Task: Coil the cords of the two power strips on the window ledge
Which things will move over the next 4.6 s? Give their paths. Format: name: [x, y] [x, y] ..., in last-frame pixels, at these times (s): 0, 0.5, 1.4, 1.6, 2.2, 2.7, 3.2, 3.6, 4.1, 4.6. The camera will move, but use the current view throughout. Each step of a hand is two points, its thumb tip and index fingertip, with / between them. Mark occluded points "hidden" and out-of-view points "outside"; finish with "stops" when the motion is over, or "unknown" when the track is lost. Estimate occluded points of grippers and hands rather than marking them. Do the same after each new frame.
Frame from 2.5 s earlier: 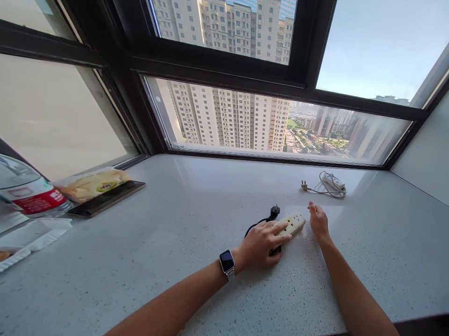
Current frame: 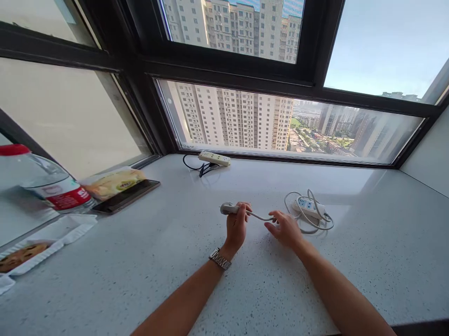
cream power strip with black cord: [214, 159] [214, 159] [214, 159] [214, 159] [214, 159] [214, 159] [218, 157] [255, 163] [339, 179] [338, 183]
white power strip with grey cord: [311, 208] [332, 204] [321, 199] [313, 203] [314, 203] [318, 202] [318, 200] [321, 201] [329, 209] [327, 208]
left hand: [243, 203]/[250, 212] [197, 191]/[205, 206] [228, 198]/[224, 214] [242, 204]/[236, 220] [214, 193]/[218, 198] unknown
right hand: [266, 223]/[266, 216] [315, 204]/[320, 198] [301, 207]/[306, 218] [285, 214]/[281, 224] [301, 206]/[304, 217] [298, 210]/[300, 219] [296, 211]/[298, 220] [296, 210]/[296, 216] [297, 210]/[297, 214] [286, 213]/[297, 200]

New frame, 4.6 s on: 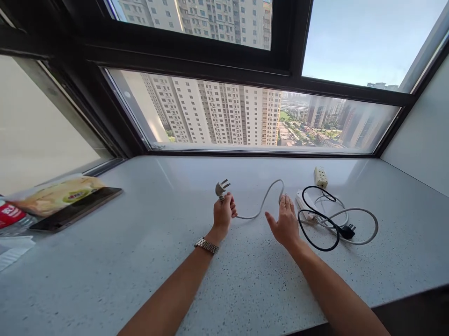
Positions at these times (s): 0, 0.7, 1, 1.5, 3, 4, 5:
cream power strip with black cord: [321, 177] [321, 177] [321, 177] [320, 178] [319, 177] [319, 179] [324, 188]
white power strip with grey cord: [306, 204] [306, 205] [306, 205] [306, 208] [303, 203] [306, 207] [319, 201]
left hand: [236, 190]/[233, 201] [253, 212]/[242, 225] [252, 211]/[242, 224] [250, 209]/[241, 222] [249, 207]/[242, 221] [261, 216]/[257, 223] outside
right hand: [269, 212]/[281, 196] [346, 231]/[347, 222] [350, 207]/[354, 197] [350, 238]/[345, 223] [310, 211]/[305, 210] [258, 207]/[254, 200] [320, 214]/[321, 208]

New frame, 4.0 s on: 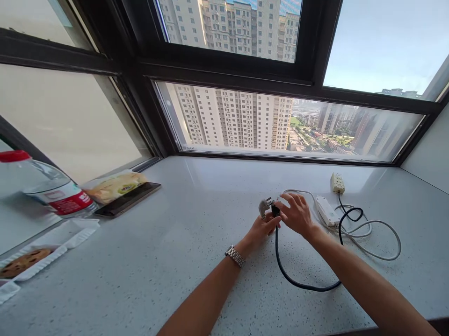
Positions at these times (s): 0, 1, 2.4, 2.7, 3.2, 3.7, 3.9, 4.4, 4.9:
cream power strip with black cord: [337, 184] [343, 193] [386, 195] [391, 197] [389, 195] [387, 196] [383, 197] [379, 198] [373, 199]
white power strip with grey cord: [326, 211] [340, 205] [374, 198] [377, 201] [374, 195] [371, 194] [367, 195] [361, 197] [356, 198]
left hand: [281, 217]/[277, 223] [66, 206]/[53, 216] [299, 210]/[291, 214] [326, 165]/[311, 171] [310, 176]/[300, 180] [345, 222]/[313, 225] [316, 203]/[297, 208] [296, 225]/[293, 216] [298, 226]/[296, 220]
right hand: [278, 208]/[274, 201] [336, 219]/[337, 214] [331, 190]/[328, 188] [327, 183]/[320, 179] [335, 249]/[347, 259] [324, 182]/[324, 188] [318, 200]/[316, 212] [334, 202]/[328, 208] [325, 208]/[323, 213]

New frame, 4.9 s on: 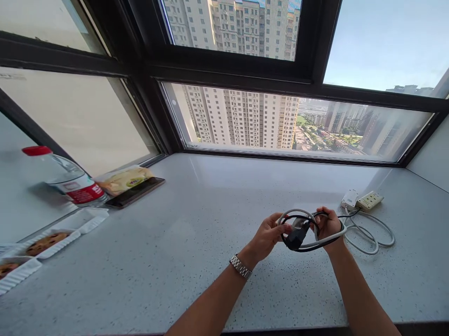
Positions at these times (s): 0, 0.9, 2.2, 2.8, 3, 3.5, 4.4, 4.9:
cream power strip with black cord: [369, 201] [362, 208] [360, 208] [357, 207] [353, 207] [342, 207] [331, 211] [329, 212]
white power strip with grey cord: [350, 199] [336, 207] [334, 209] [328, 206] [325, 204] [318, 199] [305, 200] [301, 203]
left hand: [290, 224]/[290, 219] [306, 234]/[309, 211] [276, 207]/[282, 218] [229, 192]/[225, 196] unknown
right hand: [320, 208]/[318, 213] [313, 213]/[301, 233] [283, 219]/[283, 211] [345, 211]/[352, 203] [336, 225]/[338, 206] [303, 231]/[308, 204] [272, 211]/[271, 202] [271, 214]/[269, 214]

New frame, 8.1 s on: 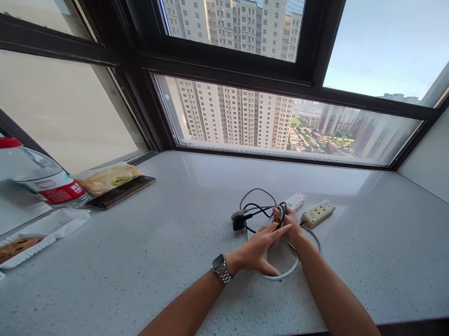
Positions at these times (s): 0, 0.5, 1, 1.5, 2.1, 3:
left hand: [282, 278]/[291, 226] [282, 269]/[295, 232] [268, 221]/[271, 205] [271, 224]/[277, 209] [281, 237]/[278, 213] [244, 207]/[236, 197]
right hand: [274, 209]/[277, 216] [276, 212]/[279, 217] [276, 232]/[276, 214] [269, 228]/[269, 234] [310, 206]/[314, 203] unknown

